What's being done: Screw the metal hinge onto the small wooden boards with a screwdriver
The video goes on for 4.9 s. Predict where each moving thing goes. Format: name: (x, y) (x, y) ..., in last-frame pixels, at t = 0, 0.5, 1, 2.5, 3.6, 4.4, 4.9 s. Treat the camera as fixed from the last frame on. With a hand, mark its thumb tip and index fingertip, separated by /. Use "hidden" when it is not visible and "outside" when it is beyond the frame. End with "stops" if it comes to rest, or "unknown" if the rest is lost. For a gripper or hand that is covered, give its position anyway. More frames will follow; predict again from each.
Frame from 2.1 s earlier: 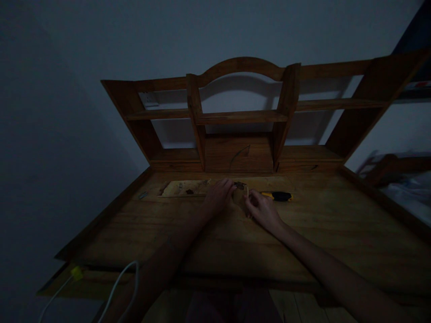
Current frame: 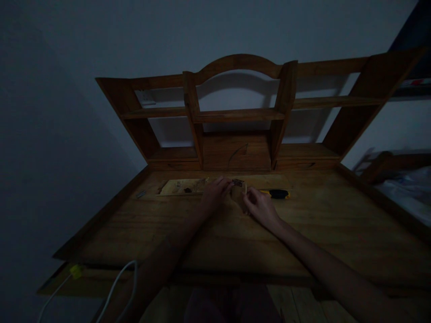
small metal hinge: (238, 183) (236, 184) (236, 184) (231, 186) (226, 197) hidden hidden

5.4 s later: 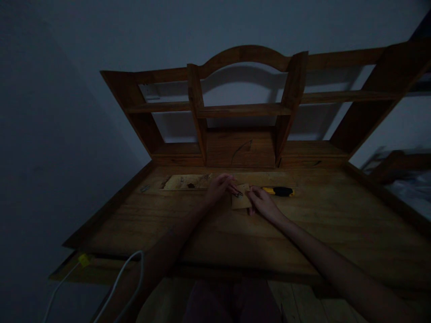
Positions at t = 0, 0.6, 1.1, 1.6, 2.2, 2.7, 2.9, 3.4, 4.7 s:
small square wooden board: (241, 197) (244, 198) (243, 195) (243, 192) (232, 187) (227, 187) (225, 187) (225, 187) (229, 196)
small metal hinge: (238, 193) (241, 185) hidden hidden hidden (234, 189) (233, 190) (234, 189) (237, 182)
right hand: (246, 192)/(247, 198) (250, 189)/(249, 195) (250, 188)/(249, 194) (251, 187)/(249, 192) (250, 186)/(245, 198) (245, 195)/(240, 195) (243, 197)/(236, 198) (240, 201)/(231, 191) (249, 192)/(239, 184)

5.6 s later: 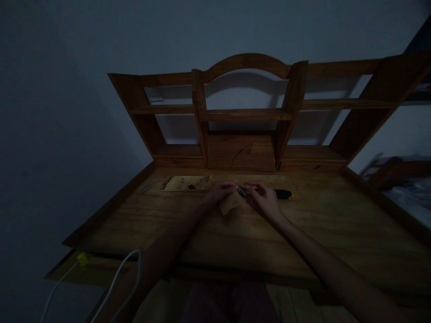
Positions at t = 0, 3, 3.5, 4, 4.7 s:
small square wooden board: (230, 202) (144, 194) (143, 197) (136, 199) (136, 199)
small metal hinge: (241, 191) (144, 184) stops
long wooden plank: (210, 183) (210, 183) (210, 183) (210, 183) (223, 185)
left hand: (238, 187)/(239, 188) (142, 185)/(140, 184) (146, 184)/(142, 185) (176, 170)/(172, 170) (220, 194)/(221, 175)
right hand: (250, 188)/(247, 186) (247, 194)/(243, 193) (247, 194)/(242, 195) (254, 190)/(250, 187) (260, 193)/(257, 194)

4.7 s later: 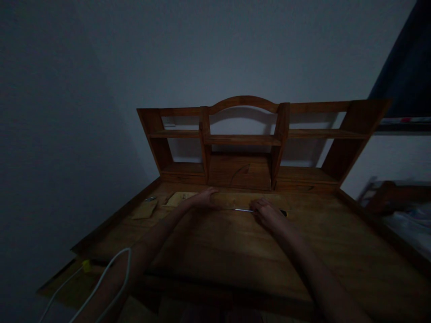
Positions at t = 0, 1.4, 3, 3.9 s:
yellow and black screwdriver: (271, 212) (213, 209) (183, 206) (182, 204)
long wooden plank: (219, 200) (127, 221) (140, 215) (140, 215)
left hand: (218, 211)/(220, 192) (133, 224)/(133, 208) (209, 224)/(212, 226) unknown
right hand: (254, 211)/(252, 211) (196, 220)/(191, 222) unknown

